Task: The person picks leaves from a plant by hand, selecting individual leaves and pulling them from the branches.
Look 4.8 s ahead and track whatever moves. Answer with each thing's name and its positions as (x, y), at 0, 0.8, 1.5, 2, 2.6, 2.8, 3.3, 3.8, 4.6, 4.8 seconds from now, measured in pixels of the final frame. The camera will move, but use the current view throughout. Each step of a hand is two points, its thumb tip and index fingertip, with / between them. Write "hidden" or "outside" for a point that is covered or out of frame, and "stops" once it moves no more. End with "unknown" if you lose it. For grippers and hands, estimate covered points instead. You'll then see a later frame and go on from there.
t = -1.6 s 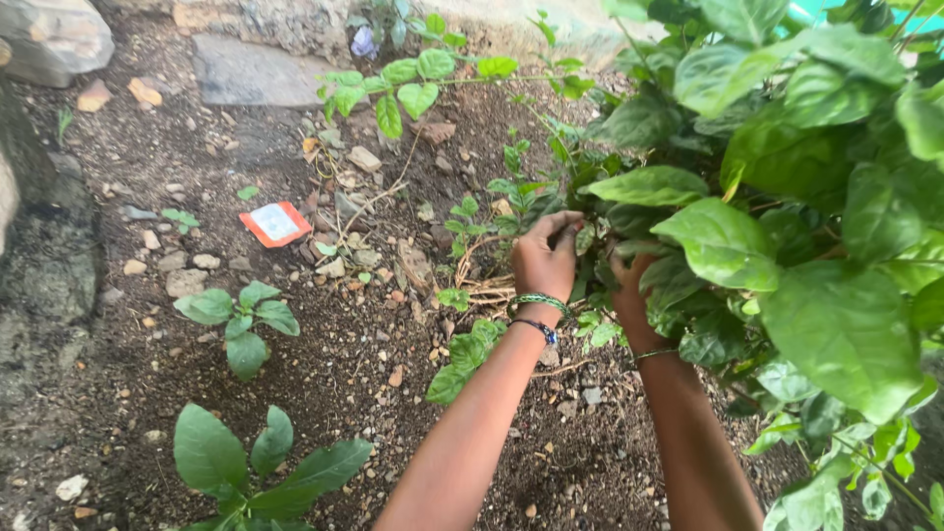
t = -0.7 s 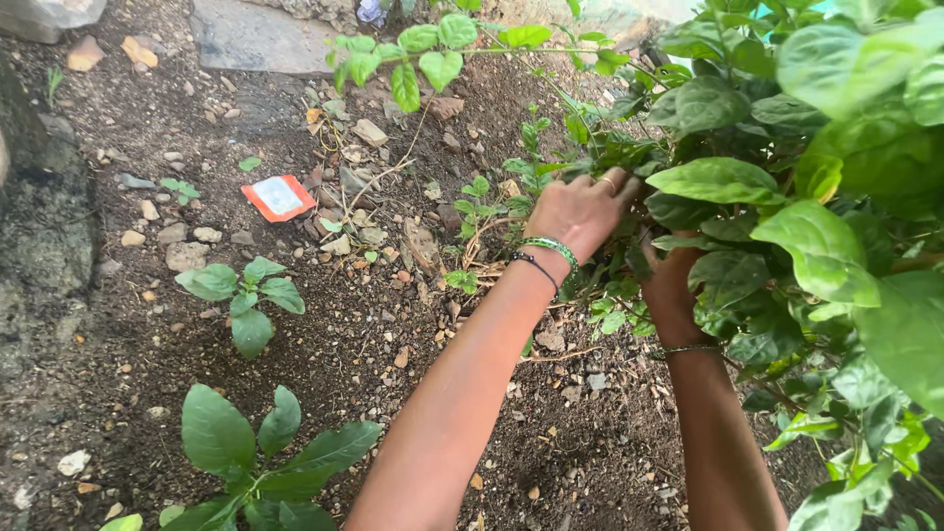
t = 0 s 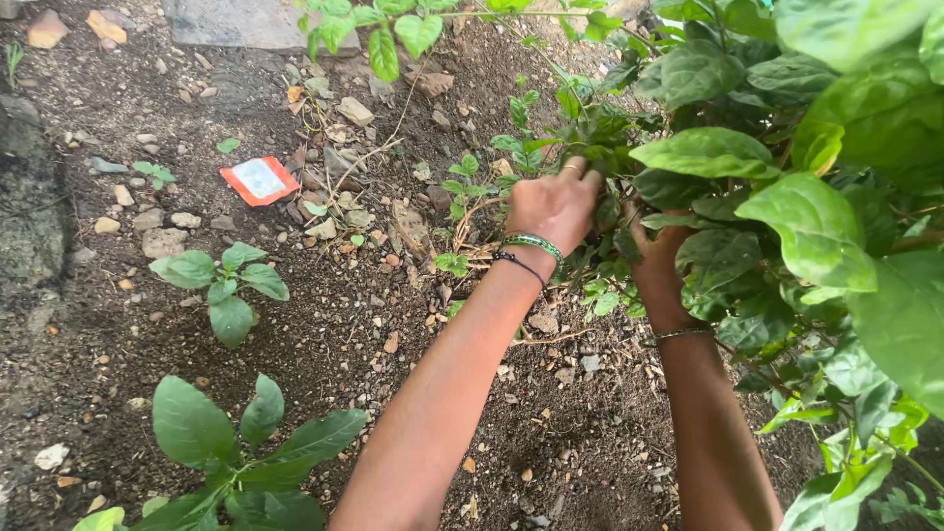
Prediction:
leafy green bush: (774, 177) (773, 166) (769, 161) (768, 169) (760, 175) (757, 174) (759, 177) (756, 180) (817, 202) (817, 202)
left hand: (580, 194)/(586, 180) (622, 175)/(596, 188) (596, 143)/(599, 153) (615, 139)/(626, 105) (591, 156)/(598, 138) (579, 161)/(589, 142) (588, 167)/(571, 159) (498, 43)/(496, 51) (520, 187)/(501, 130) (604, 86)/outside
right hand: (626, 214)/(656, 194) (626, 210)/(663, 185) (648, 226)/(687, 189) (651, 244)/(637, 208) (654, 264)/(624, 210) (653, 264)/(624, 209) (631, 234)/(649, 200) (628, 217)/(667, 196) (560, 273)/(541, 243) (561, 281)/(541, 260)

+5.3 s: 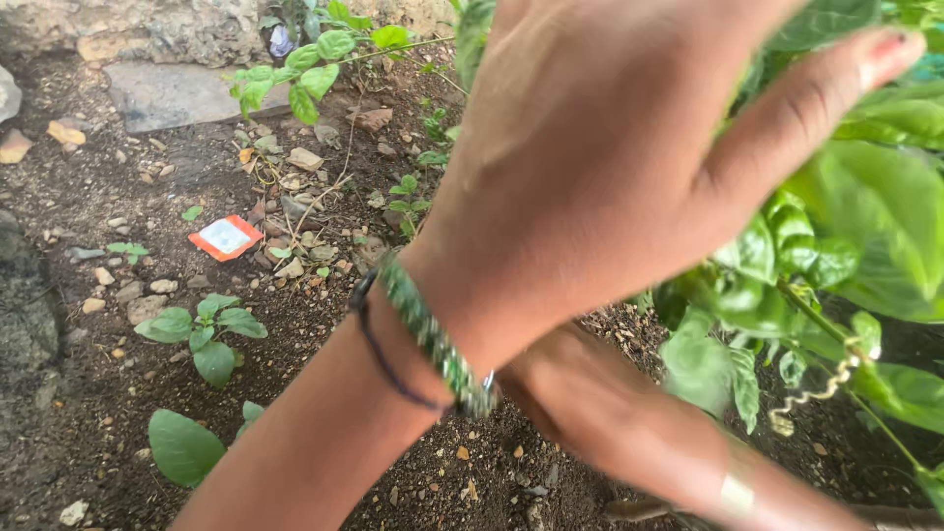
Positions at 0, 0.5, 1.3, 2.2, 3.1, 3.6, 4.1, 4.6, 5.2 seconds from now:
leafy green bush: (782, 207) (721, 178) (646, 154) (624, 129) (621, 123) (593, 116) (584, 119) (586, 133) (583, 135)
left hand: (818, 121)/(794, 43) (730, 278)/(765, 165) (661, 363)/(680, 341) (749, 355)/(799, 231) (531, 182)/(618, 149) (560, 252)/(553, 229) unknown
right hand: (523, 381)/(486, 351) (776, 273)/(782, 205) (659, 266)/(760, 102) (426, 177)/(493, 117) (709, 360)/(687, 332) (593, 156)/(614, 109) (541, 169)/(590, 95) (711, 103)/(723, 37) (601, 80)/(612, 63)

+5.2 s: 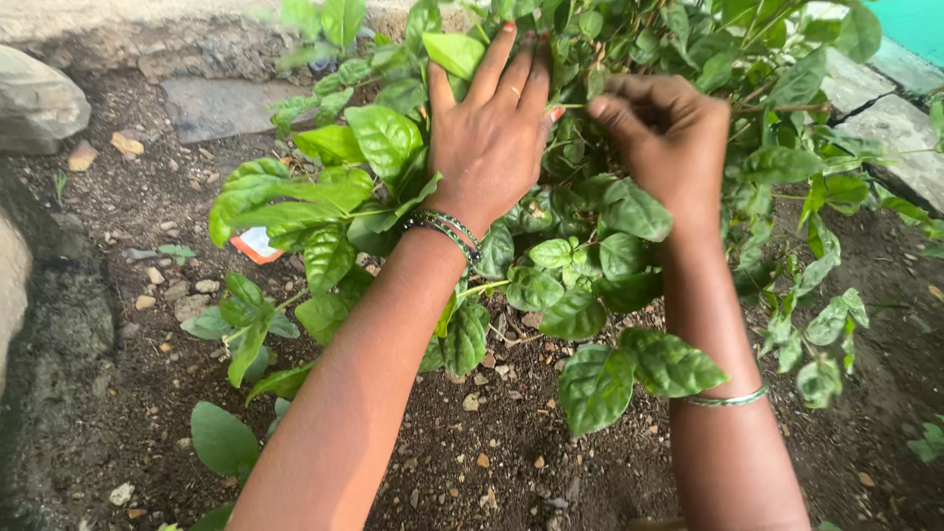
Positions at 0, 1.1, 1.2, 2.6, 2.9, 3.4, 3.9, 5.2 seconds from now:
leafy green bush: (590, 155) (572, 164) (571, 162) (576, 162) stops
right hand: (598, 105)/(610, 88) (471, 458)/(474, 440) (498, 447)/(477, 428) (603, 238)/(624, 240) (565, 230)/(566, 233) (542, 221)/(547, 222) (533, 210)/(535, 212) (563, 208)/(556, 214)

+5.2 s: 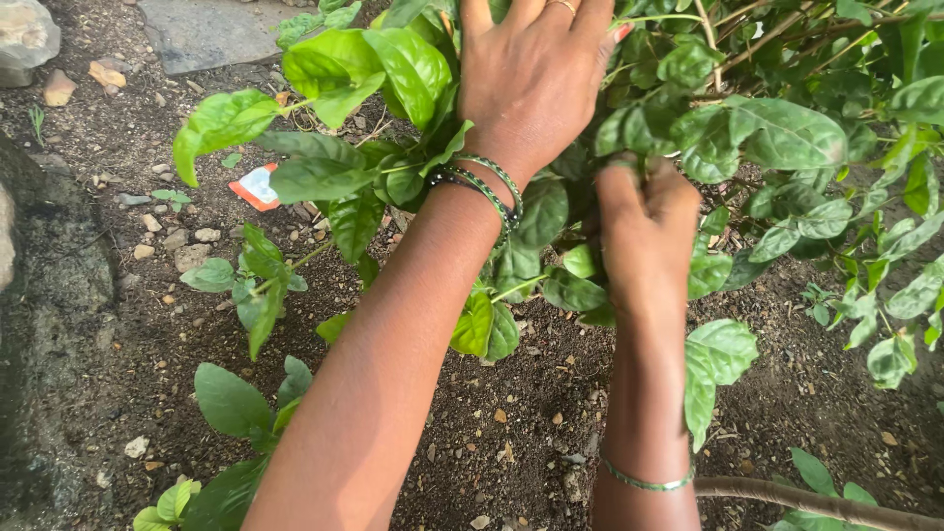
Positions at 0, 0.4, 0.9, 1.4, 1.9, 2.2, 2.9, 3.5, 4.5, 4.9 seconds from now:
leafy green bush: (642, 103) (639, 104) (635, 106) (646, 121) (640, 128) (638, 123) (637, 123) (636, 121) (632, 110) (666, 102)
right hand: (619, 161)/(608, 168) (554, 449)/(526, 424) (612, 526)/(562, 441) (910, 268)/(909, 258) (819, 234)/(842, 202) (788, 250)/(794, 237) (767, 242)/(757, 243) (896, 162)/(893, 158) (785, 120)/(803, 93) (560, 152)/(689, 43)

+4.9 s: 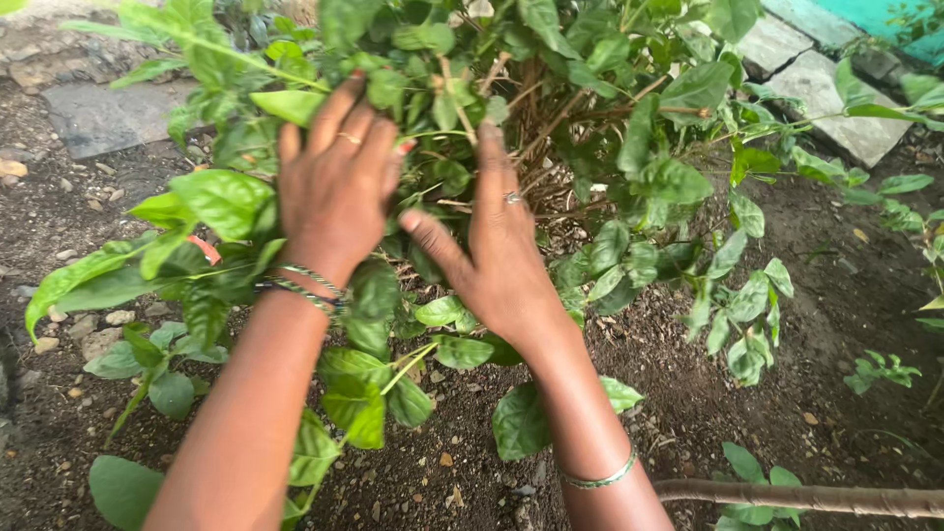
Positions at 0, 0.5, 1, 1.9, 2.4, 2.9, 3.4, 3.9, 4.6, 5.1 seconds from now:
leafy green bush: (494, 162) (488, 182) (477, 171) (465, 146) (494, 142) (515, 139) (511, 156) stops
left hand: (393, 155)/(386, 133) (416, 150)/(397, 129) (412, 125)/(399, 102) (605, 252)/(624, 232) (579, 326)/(579, 326) (498, 126)/(506, 99) (497, 183)/(495, 128) (489, 166)/(476, 110) (505, 185)/(517, 147) (514, 189)/(505, 179)
right hand: (398, 221)/(492, 116) (718, 173)/(715, 152) (412, 217)/(486, 171) (370, 184)/(446, 139) (378, 190)/(449, 144) (461, 267)/(479, 199) (557, 178)/(554, 172) (527, 155)/(526, 134) (565, 176)/(564, 167) (556, 175)/(551, 169)

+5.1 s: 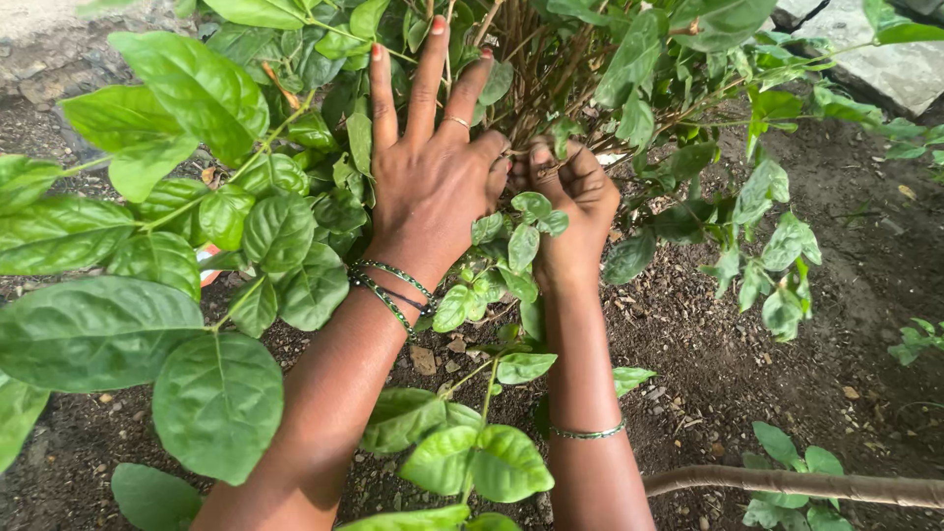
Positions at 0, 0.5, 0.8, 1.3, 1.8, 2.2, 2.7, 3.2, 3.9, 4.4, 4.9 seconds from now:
left hand: (491, 169)/(480, 159) (476, 172)/(479, 159) (480, 168)/(480, 168) (474, 179)/(475, 175) (479, 187)/(483, 173) (482, 188)/(482, 173) (483, 187)/(480, 173) (479, 191)/(481, 171) (482, 191)/(478, 175) (480, 196)/(474, 183) (477, 204)/(480, 188)
right hand: (539, 150)/(534, 143) (519, 141)/(543, 169) (534, 202)/(550, 204) (457, 474)/(446, 456) (595, 166)/(599, 157) (565, 178)/(567, 172) (613, 220)/(605, 217) (529, 177)/(557, 199) (534, 174)/(534, 184) (535, 170)/(534, 184) (548, 181)/(535, 183)

